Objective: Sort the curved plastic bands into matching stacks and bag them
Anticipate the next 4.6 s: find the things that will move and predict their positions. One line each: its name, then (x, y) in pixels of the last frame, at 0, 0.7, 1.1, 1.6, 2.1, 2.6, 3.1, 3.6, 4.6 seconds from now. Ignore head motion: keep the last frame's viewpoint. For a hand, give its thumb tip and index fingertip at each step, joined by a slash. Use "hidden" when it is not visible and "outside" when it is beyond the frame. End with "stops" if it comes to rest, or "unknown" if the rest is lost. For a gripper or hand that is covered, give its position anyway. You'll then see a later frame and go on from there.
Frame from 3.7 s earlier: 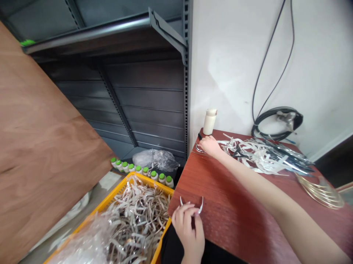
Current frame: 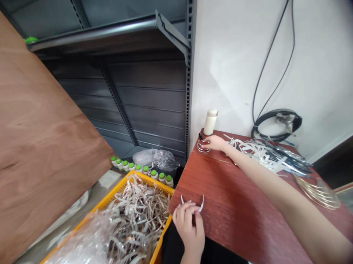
right hand: (203, 145)/(205, 143) (205, 145)/(205, 146) (205, 147)/(206, 148) (206, 145)/(206, 146) (207, 153)/(207, 154) (205, 151)/(205, 153) (204, 153)/(204, 147) (204, 152)/(202, 147) (208, 140)/(206, 141)

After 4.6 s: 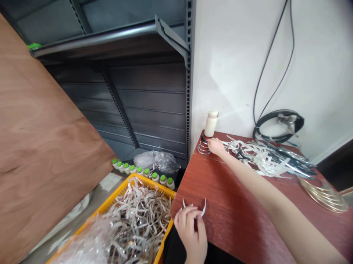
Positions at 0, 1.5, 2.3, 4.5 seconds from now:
stack of white curved bands: (201, 215) (199, 214) outside outside
left hand: (196, 216)/(201, 215) (200, 216)/(198, 211) outside outside/(268, 257)
right hand: (209, 142)/(207, 142) (259, 205)/(250, 199) outside outside

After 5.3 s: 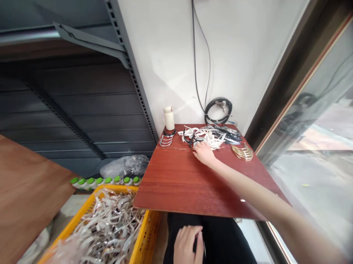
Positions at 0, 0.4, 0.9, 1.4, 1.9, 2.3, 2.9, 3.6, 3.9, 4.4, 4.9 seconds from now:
black curved band: (191, 145) (198, 141) (200, 190) (201, 199) (201, 204) (202, 204) (203, 204) (205, 206) stops
black curved band: hidden hidden (184, 141) (185, 140) (184, 139) (195, 134) (206, 179) (200, 186) (202, 204) stops
black curved band: hidden hidden hidden hidden hidden hidden hidden hidden hidden (195, 136) (196, 162)
left hand: (197, 234)/(202, 230) (193, 234)/(198, 231) (193, 236)/(196, 227) (199, 205)/(204, 197) (196, 206)/(201, 204) (197, 206)/(202, 204) (200, 207)/(204, 204) (201, 208)/(206, 205) (201, 207)/(204, 203) stops
right hand: (196, 150)/(195, 151) (203, 142)/(201, 144) (194, 183)/(194, 186) (190, 140)/(189, 141) (187, 136)/(189, 135) (199, 128)/(199, 123) (207, 173)/(210, 174) (203, 186)/(204, 188) (201, 191)/(201, 196) (194, 139)/(195, 138) unknown

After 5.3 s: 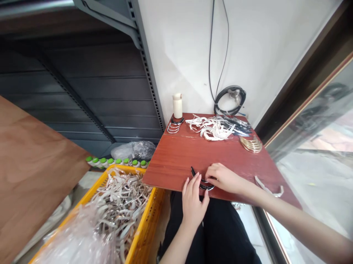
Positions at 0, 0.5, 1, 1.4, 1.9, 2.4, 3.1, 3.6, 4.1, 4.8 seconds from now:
white curved band: hidden hidden hidden hidden hidden hidden hidden (206, 135) (206, 137) (265, 181)
left hand: (203, 190)/(202, 177) (201, 199)/(202, 183) (165, 235)/(162, 216) (194, 238)/(200, 222) (181, 229)/(179, 211) (177, 224)/(178, 212) (215, 195)/(215, 181) (212, 193)/(214, 182) stops
right hand: (207, 177)/(207, 181) (215, 188)/(211, 184) (254, 241)/(247, 230) (231, 242)/(224, 224) outside (266, 214)/(259, 209) (217, 130)/(216, 130) (208, 139)/(208, 138) (206, 142)/(209, 142) (276, 186)/(272, 189)

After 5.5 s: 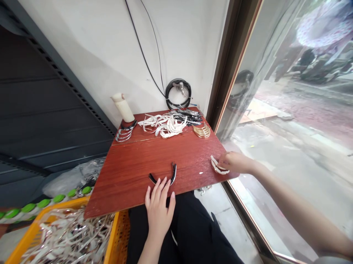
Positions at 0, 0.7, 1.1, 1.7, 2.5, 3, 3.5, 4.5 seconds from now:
stack of white curved bands: (218, 170) (218, 170) (217, 168) (212, 172) (212, 175) stops
white curved band: (218, 166) (218, 168) (216, 166) (212, 170) hidden hidden hidden hidden
white curved band: hidden hidden hidden hidden hidden (162, 131) (177, 148) (213, 171)
right hand: (218, 165)/(225, 170) (216, 160)/(223, 167) (217, 163)/(222, 169) (213, 173)/(210, 168) (186, 131)/(186, 130) (160, 137)/(161, 135) (179, 149)/(180, 151) (219, 175)/(218, 171)

